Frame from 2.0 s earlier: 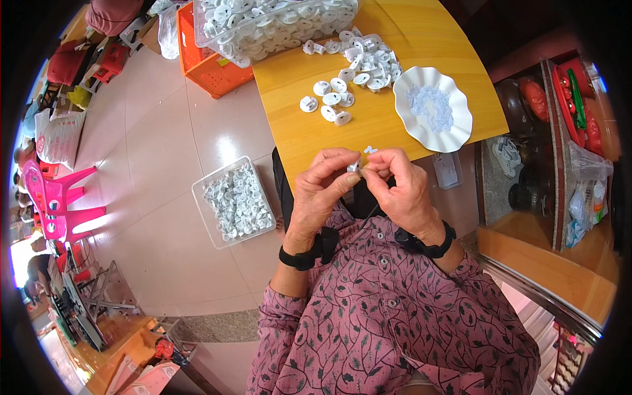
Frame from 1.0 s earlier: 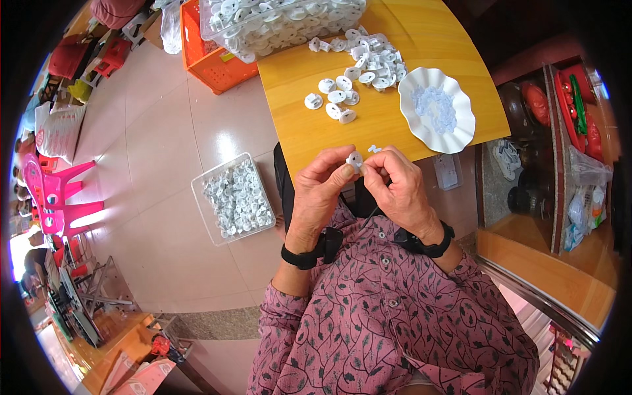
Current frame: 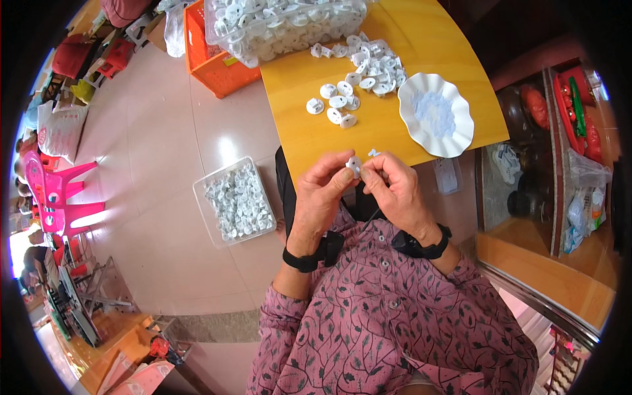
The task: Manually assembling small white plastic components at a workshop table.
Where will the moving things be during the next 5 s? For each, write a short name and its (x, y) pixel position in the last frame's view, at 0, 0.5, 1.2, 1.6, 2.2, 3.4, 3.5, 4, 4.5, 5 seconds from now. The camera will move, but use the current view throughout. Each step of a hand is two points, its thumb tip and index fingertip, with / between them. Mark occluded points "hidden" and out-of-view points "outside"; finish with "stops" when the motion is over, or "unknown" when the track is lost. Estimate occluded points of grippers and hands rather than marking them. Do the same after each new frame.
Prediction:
white round plastic part: (354, 166) (358, 154) hidden hidden hidden hidden hidden hidden hidden hidden
white round plastic part: (315, 106) (315, 106) (315, 106) (313, 109) (313, 106) (360, 165) stops
tiny translucent plastic pin: hidden hidden (387, 162) (386, 163) (387, 168) (374, 170) (372, 169) hidden hidden hidden
left hand: (348, 172)/(349, 153) (350, 152)/(355, 141) (298, 78)/(299, 78) (306, 113)/(302, 108) (314, 110)/(305, 96) (346, 172)/(352, 153) (348, 174)/(353, 155) (341, 164)/(356, 153) (346, 166)/(359, 156) (347, 165)/(357, 156)
right hand: (365, 174)/(370, 174) (371, 170)/(377, 169) (406, 170)/(410, 169) (396, 177)/(397, 165) (396, 178)/(393, 170) (380, 171)/(381, 166) (379, 171)/(380, 166) (375, 170)/(379, 166) stops

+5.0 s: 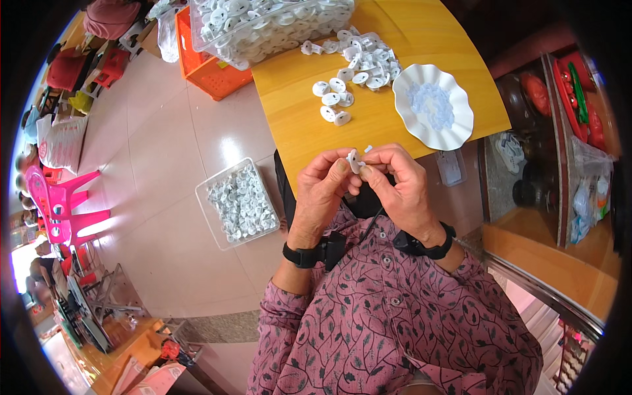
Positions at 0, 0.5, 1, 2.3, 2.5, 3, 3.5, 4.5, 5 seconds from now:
white round plastic part: (327, 114) (327, 114) (327, 114) (327, 114) (327, 114) (330, 119) (330, 125) (321, 130) (325, 141)
left hand: (342, 162)/(352, 152) (346, 163)/(354, 154) (340, 159)/(352, 152) (293, 105)/(295, 105) (308, 111)/(305, 109) (330, 126)/(320, 114) (326, 132)/(318, 120) (319, 134)/(315, 119) (324, 144)/(322, 126)
right hand: (367, 168)/(371, 163) (369, 163)/(373, 164) (368, 165)/(369, 164) (399, 159)/(402, 156) (401, 158)/(404, 157) (385, 169)/(383, 152) (374, 181)/(375, 161) (387, 153)/(391, 146) (382, 166)/(383, 154)

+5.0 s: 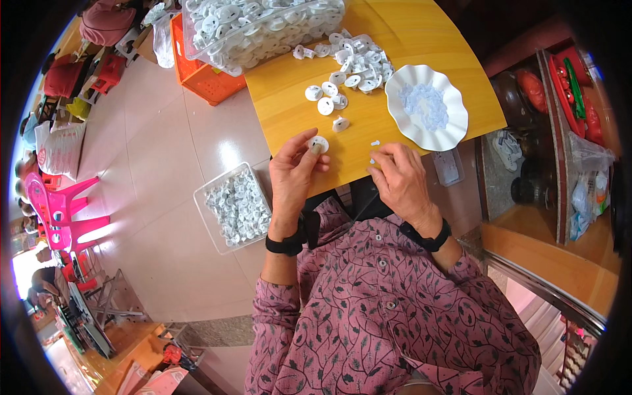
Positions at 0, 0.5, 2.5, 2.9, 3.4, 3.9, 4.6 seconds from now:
white round plastic part: (318, 145) (329, 151) (343, 160) (345, 162) (345, 163) stops
left hand: (318, 148)/(316, 130) (328, 154)/(326, 138) (333, 164)/(340, 151) (344, 171)/(342, 149) (347, 174)/(342, 151) stops
right hand: (377, 168)/(377, 157) (382, 179)/(376, 166) (360, 164)/(360, 157) stops

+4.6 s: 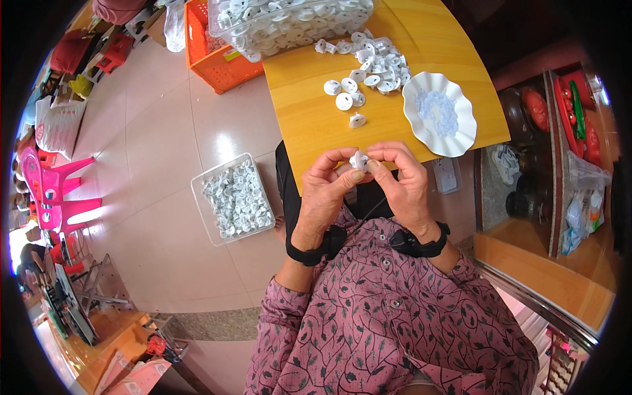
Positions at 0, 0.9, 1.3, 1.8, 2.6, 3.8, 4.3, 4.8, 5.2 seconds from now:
white round plastic part: (359, 161) (358, 160) (349, 136) hidden hidden hidden hidden hidden hidden
white round plastic part: (357, 120) (357, 120) (357, 120) (357, 120) (357, 120) (373, 156) stops
tiny translucent plastic pin: hidden hidden (390, 144) (390, 144) hidden (386, 157) hidden hidden hidden
left hand: (360, 172)/(356, 152) (359, 168)/(357, 150) (350, 138)/(350, 132) (282, 49)/(283, 45) (335, 125)/(330, 118) (368, 158)/(366, 149) (366, 168)/(366, 152) (363, 168)/(363, 149) (368, 175)/(366, 153)
right hand: (373, 163)/(373, 156) (371, 161)/(372, 157) (382, 163)/(382, 160) (397, 160)/(396, 157) (387, 170)/(392, 147) (394, 161)/(389, 155) (392, 160)/(386, 154) (385, 167)/(388, 152) (383, 166)/(387, 153)

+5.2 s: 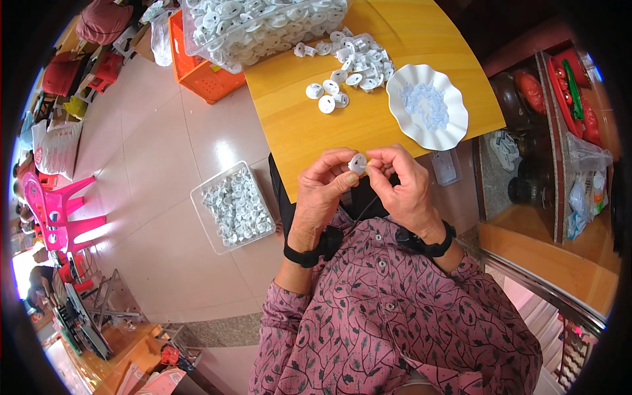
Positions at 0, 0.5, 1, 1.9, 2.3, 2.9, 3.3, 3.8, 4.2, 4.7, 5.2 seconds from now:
white round plastic part: (357, 164) (354, 167) (352, 164) (349, 162) (259, 1) hidden hidden hidden hidden hidden hidden
white round plastic part: (327, 104) (327, 104) (327, 104) (327, 104) (327, 104) (327, 104) (327, 104) (327, 104) (326, 104) (350, 128) (374, 158)
tiny translucent plastic pin: hidden hidden hidden hidden hidden hidden hidden hidden hidden (421, 150) (390, 156)
left hand: (356, 177)/(353, 155) (358, 180)/(354, 160) (351, 174)/(349, 153) (346, 168)/(346, 153) (254, 16)/(256, 10) (306, 107)/(301, 104) (314, 117)/(308, 114) (311, 117)/(304, 110) (327, 112)/(315, 100) (344, 128)/(339, 121) (359, 155)/(366, 144)
right hand: (370, 167)/(373, 154) (369, 170)/(370, 161) (365, 170)/(369, 164) (366, 168)/(366, 167) (368, 177)/(369, 175) (405, 167)/(409, 166) (423, 149)/(438, 131) (412, 151)/(420, 134) (416, 148)/(419, 144) (425, 153)/(426, 152) (397, 159)/(397, 157)

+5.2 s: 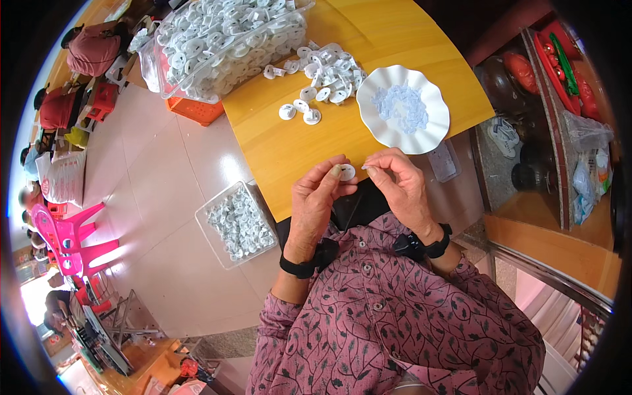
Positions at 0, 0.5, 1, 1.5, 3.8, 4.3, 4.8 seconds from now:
white round plastic part: (346, 173) (339, 173) hidden hidden (334, 179) stops
tiny translucent plastic pin: (364, 167) (348, 167) (347, 167) (327, 170) hidden hidden hidden
left hand: (334, 170)/(343, 157) (340, 173)/(344, 167) (342, 176)/(345, 171) (328, 176)/(329, 171) (329, 184)/(330, 168) (332, 187)/(329, 166) (333, 189)/(329, 166)
right hand: (372, 169)/(372, 167) (357, 169)/(354, 165) (354, 167)/(352, 160) (356, 164)/(354, 158) (351, 177)/(350, 174) stops

